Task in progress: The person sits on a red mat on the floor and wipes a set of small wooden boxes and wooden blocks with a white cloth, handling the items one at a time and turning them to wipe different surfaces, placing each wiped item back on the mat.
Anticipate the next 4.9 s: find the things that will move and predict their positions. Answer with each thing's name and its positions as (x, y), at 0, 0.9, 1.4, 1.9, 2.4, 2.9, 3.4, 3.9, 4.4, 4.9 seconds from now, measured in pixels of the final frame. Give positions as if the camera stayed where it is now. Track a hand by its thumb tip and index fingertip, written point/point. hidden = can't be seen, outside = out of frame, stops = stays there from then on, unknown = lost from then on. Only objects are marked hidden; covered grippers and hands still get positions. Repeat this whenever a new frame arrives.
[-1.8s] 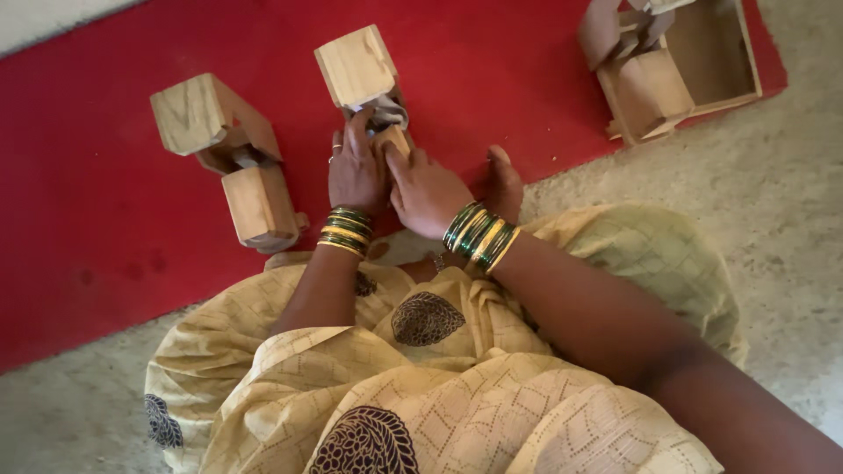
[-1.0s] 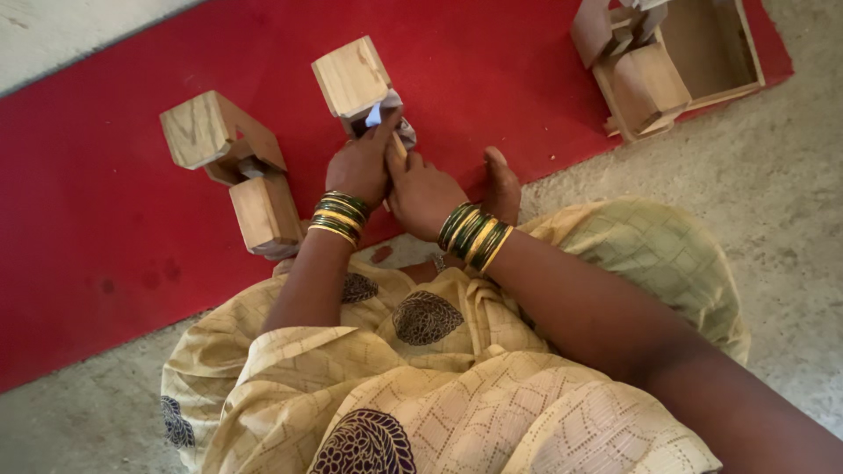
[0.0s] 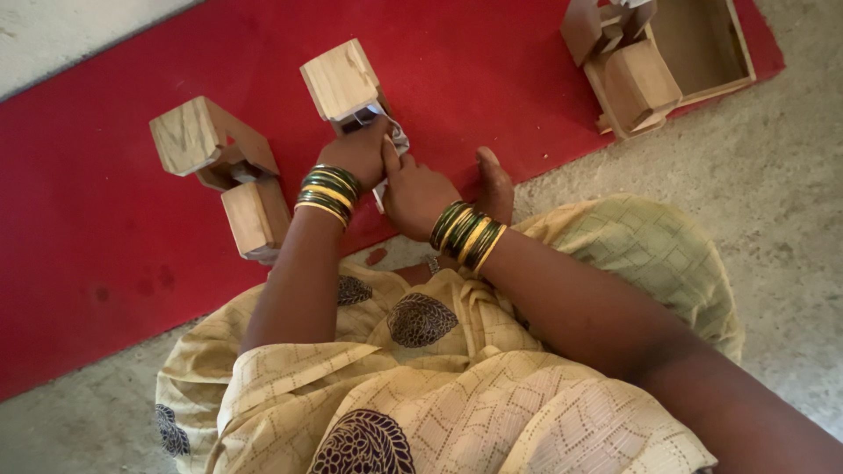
wooden toy truck: (356, 108) (353, 108) (353, 108) (349, 109) (344, 111) (343, 109) (344, 110) (353, 121) (360, 123) (364, 125)
white cloth: (394, 132) (402, 135) (380, 113) (375, 113) (363, 112) (364, 125) (365, 141) (417, 85) (412, 100) (386, 101)
left hand: (387, 145)/(387, 131) (398, 139)/(393, 129) (388, 135)/(379, 143) (390, 136)/(379, 144) (390, 128)/(384, 133) (387, 122)/(375, 120) (373, 152)/(366, 119) (428, 183)/(394, 139) (409, 172)/(351, 139) (388, 164)/(346, 135)
right hand: (388, 191)/(391, 136) (394, 190)/(395, 119) (397, 187)/(396, 122) (391, 191)/(389, 127) (395, 193)/(391, 124) (394, 186)/(385, 122) (385, 166)/(377, 145) (440, 76)/(433, 70) (438, 112)/(421, 97) (394, 123)/(399, 116)

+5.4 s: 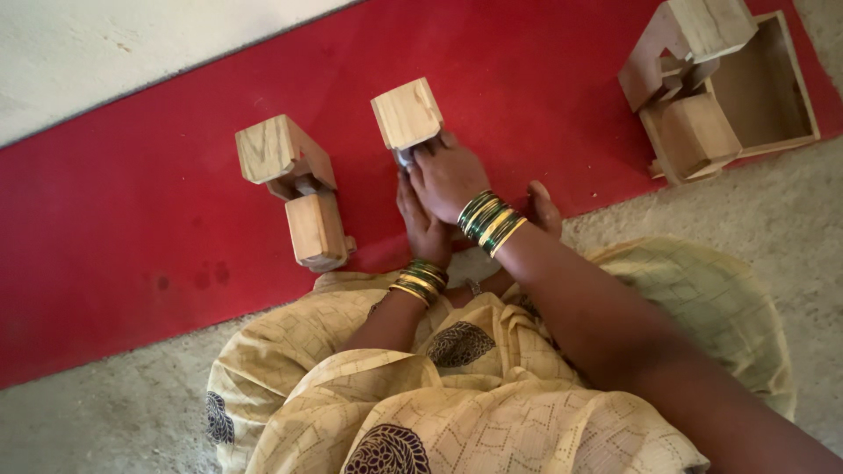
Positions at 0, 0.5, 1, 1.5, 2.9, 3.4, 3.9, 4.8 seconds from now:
wooden toy truck: (415, 138) (413, 135) (421, 151) (424, 155) (425, 155) (430, 155) (433, 223) (457, 224)
white cloth: (407, 157) (408, 160) (418, 162) hidden (451, 104) (466, 155) (490, 150) (462, 162)
left hand: (438, 196)/(399, 173) (435, 195)/(404, 169) (441, 198)/(406, 172) (441, 197)/(409, 170) (443, 194)/(409, 169) (448, 178)/(425, 166) (431, 260)/(394, 198) (446, 244)/(420, 187)
right hand: (410, 172)/(423, 153) (420, 173)/(432, 179) (447, 149)/(458, 165) (450, 119)/(434, 118) (445, 117)/(434, 111) (452, 154)/(453, 151) (500, 174)/(494, 150) (483, 180)/(477, 165)

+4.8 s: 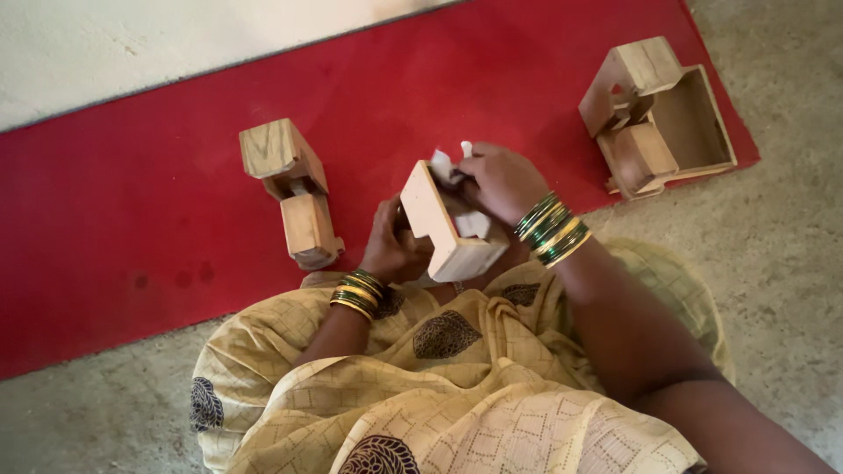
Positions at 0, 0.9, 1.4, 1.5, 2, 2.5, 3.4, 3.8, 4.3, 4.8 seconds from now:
wooden toy truck: (441, 226) (441, 226) (447, 227) (447, 229) (452, 232) (420, 195) (372, 169) (345, 170) stops
white cloth: (448, 169) (447, 177) (442, 232) (441, 242) (439, 159) (525, 95) (504, 121) (499, 123) (480, 161) (623, 129)
left hand: (430, 245)/(409, 192) (428, 242)/(411, 190) (439, 253)/(415, 193) (439, 256)/(416, 193) (446, 252)/(417, 193) (422, 218)/(387, 189) (391, 216)/(359, 183) (368, 214)/(337, 188) (375, 224)/(339, 188) (376, 223)/(340, 189)
right hand: (466, 185)/(461, 173) (474, 195)/(465, 195) (486, 231)/(482, 238) (485, 227)/(475, 233) (468, 170)/(457, 169) (554, 102)/(545, 89) (519, 109)/(522, 107) (514, 114)/(518, 112) (501, 128)/(493, 132) (612, 143)/(647, 114)

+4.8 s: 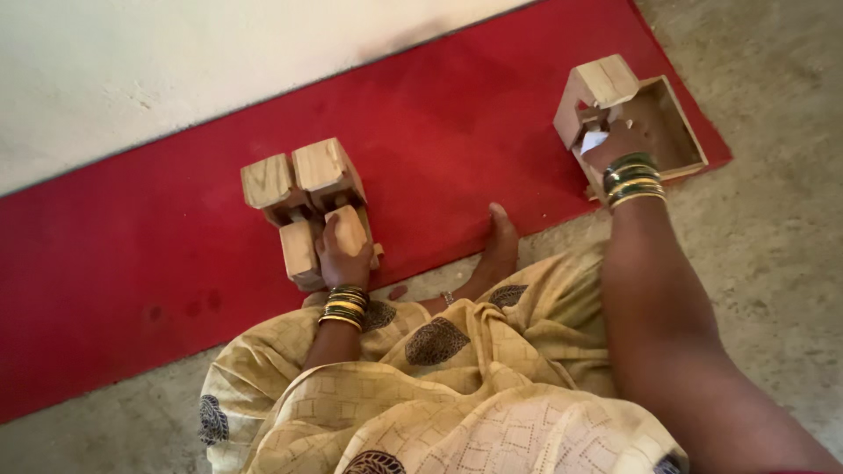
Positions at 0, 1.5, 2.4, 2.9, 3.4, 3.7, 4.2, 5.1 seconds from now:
wooden toy truck: (597, 117) (407, 175) (410, 183) stops
open wooden box: (664, 129) (664, 129) (630, 139) (538, 151) stops
white cloth: (594, 140) (412, 201) (586, 176) (517, 199) (464, 218) (419, 226) (427, 192) (450, 250)
left hand: (368, 244)/(333, 214) (367, 235)/(335, 214) (368, 238)/(336, 215) (368, 235)/(336, 214) (395, 256)/(365, 239) (414, 267)/(393, 245) (440, 256)/(420, 237) (397, 242)/(419, 244)
right hand: (584, 153)/(615, 124) (402, 221)/(422, 186) (582, 162)/(586, 156) (510, 181)/(515, 171) (466, 207)/(453, 207) (427, 225)/(417, 222) (433, 197)/(423, 184) (464, 253)/(454, 243)

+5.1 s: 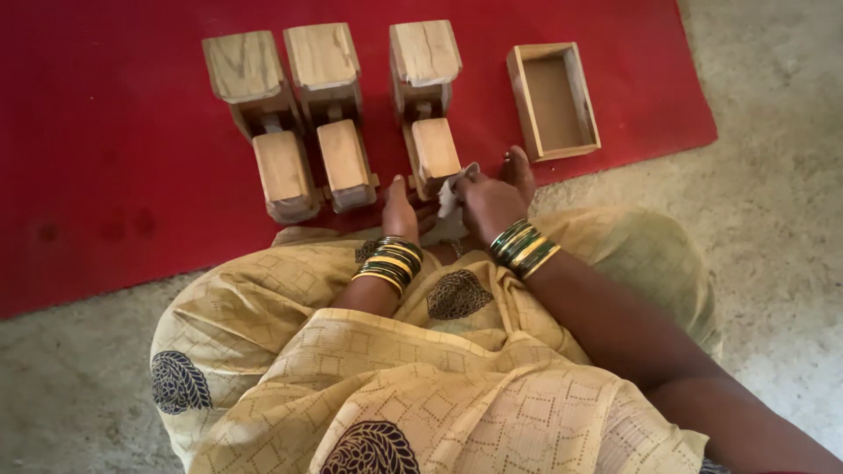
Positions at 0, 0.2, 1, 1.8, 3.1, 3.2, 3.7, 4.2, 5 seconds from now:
wooden toy truck: (425, 109) (427, 110) (426, 103) (422, 93) stops
white cloth: (454, 192) (432, 204) (420, 144) (399, 130) stops
left hand: (396, 176)/(414, 182) (401, 174)/(419, 179) (388, 171)/(421, 171) (387, 175)/(414, 180) (399, 171)/(427, 173) (400, 171)/(428, 173) (403, 170)/(424, 174) (407, 172)/(427, 173) (413, 169)/(434, 173)
right hand: (470, 197)/(460, 185) (445, 213)/(440, 201) (420, 187)/(404, 171) (416, 129)/(407, 128) (414, 121)/(414, 116) (410, 125)/(408, 114) (398, 134)/(410, 117) (400, 134)/(413, 136) (403, 118)/(427, 120)

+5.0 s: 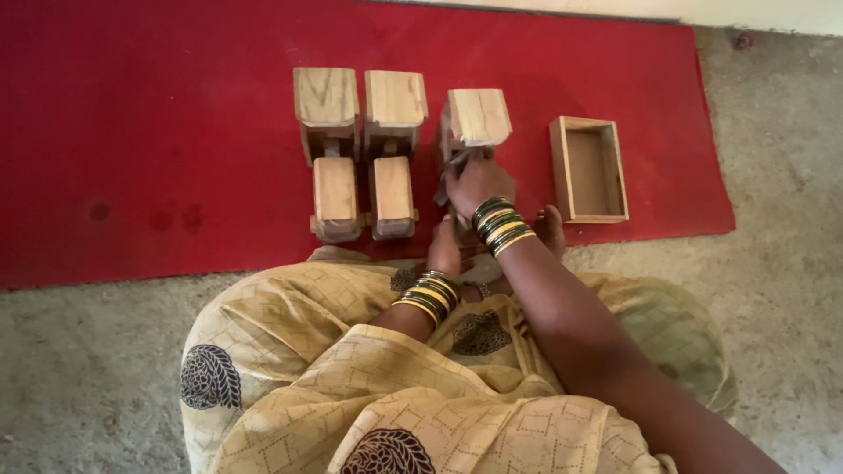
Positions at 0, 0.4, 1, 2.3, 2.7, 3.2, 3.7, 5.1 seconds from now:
white cloth: (449, 175) (451, 176) (448, 172) (431, 175) (431, 188) (437, 185) (438, 185) (479, 154)
right hand: (451, 167)/(471, 172) (449, 172)/(473, 173) (451, 178)/(463, 188) (447, 178)/(456, 171) (444, 177)/(454, 178) (449, 171)/(472, 172) (447, 172)/(454, 148) (445, 181)/(465, 139)

